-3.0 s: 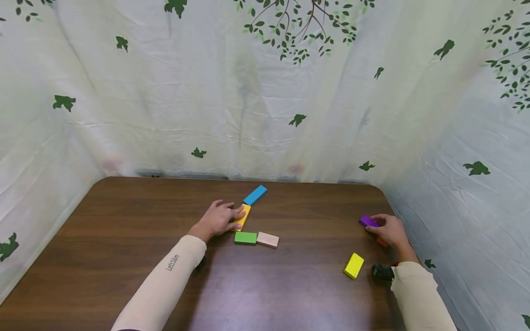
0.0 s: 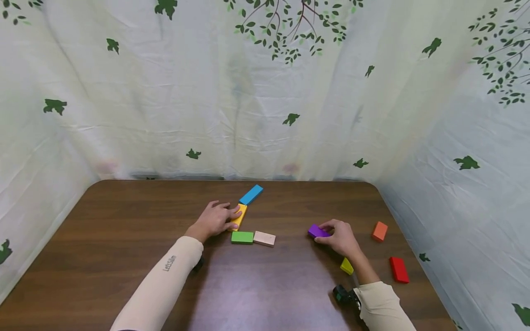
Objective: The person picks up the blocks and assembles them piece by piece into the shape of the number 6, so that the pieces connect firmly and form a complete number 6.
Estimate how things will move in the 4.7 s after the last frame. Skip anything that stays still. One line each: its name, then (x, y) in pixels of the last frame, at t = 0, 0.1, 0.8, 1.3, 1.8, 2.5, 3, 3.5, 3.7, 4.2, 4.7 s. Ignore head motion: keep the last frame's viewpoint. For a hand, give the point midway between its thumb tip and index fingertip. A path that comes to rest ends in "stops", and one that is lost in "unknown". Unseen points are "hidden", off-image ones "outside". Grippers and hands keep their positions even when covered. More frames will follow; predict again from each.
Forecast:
purple block: (320, 233) (318, 234) (306, 238) (298, 241) (290, 243) (285, 244) stops
right hand: (310, 234) (307, 235) (296, 238) (287, 241) (280, 244) (276, 246) stops

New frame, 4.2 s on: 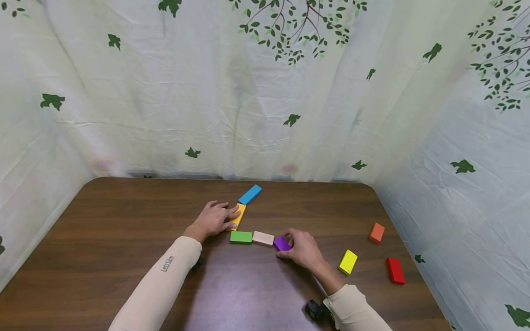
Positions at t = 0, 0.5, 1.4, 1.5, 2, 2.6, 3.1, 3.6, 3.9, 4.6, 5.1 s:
bright yellow block: (348, 262) (348, 262) (348, 262) (348, 262) (348, 262) (348, 262) (348, 262) (350, 263) (350, 264) (347, 265) (335, 267)
right hand: (272, 245) (272, 247) (272, 247) (273, 246) (292, 243) (321, 255) (336, 259) (339, 260) (339, 262) (338, 264) (326, 266)

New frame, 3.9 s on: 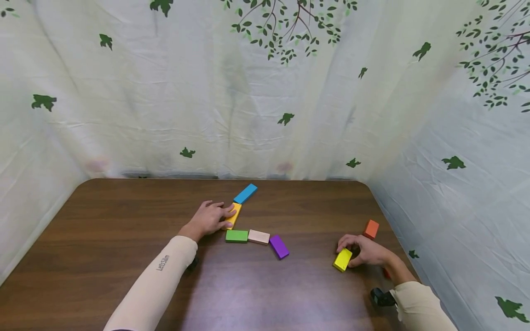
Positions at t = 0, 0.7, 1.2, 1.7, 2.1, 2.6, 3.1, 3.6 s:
bright yellow block: (343, 260) (340, 261) (328, 263) (311, 265) (300, 267) (293, 270) (289, 271) (285, 272)
right hand: (334, 259) (332, 261) (320, 263) (303, 265) (292, 267) (285, 270) (281, 272) (278, 272)

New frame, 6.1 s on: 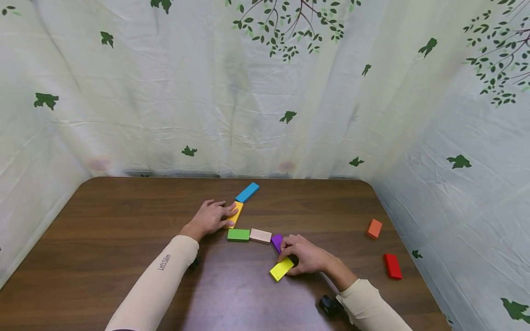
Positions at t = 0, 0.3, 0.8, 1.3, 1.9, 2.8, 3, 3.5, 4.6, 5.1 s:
orange block: (374, 229) (374, 229) (374, 229) (374, 229) (374, 229) (375, 229) (375, 229) (372, 229) (327, 227) (311, 229)
right hand: (275, 269) (275, 269) (278, 266) (313, 248) (353, 228) (365, 229) (365, 229) (362, 229) (318, 227) (302, 230)

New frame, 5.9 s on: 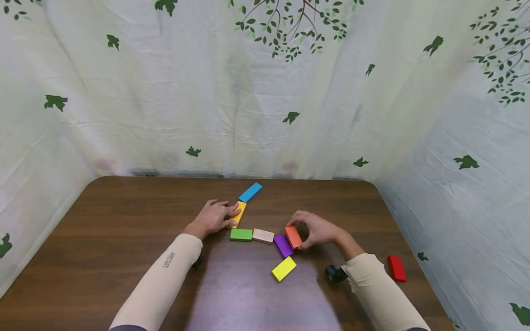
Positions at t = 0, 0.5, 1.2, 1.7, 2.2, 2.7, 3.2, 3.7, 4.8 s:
orange block: (293, 237) (280, 244) (264, 257) (258, 265) (255, 274) (256, 277) stops
right hand: (284, 238) (270, 244) (255, 257) (249, 265) (248, 275) (249, 279) stops

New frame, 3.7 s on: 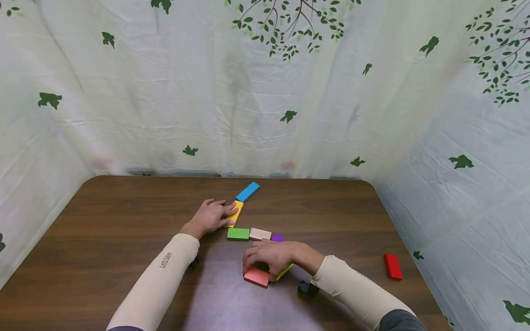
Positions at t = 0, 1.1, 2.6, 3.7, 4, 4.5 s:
right hand: (249, 276) (249, 277) (310, 229) (378, 249) (383, 254) (384, 261)

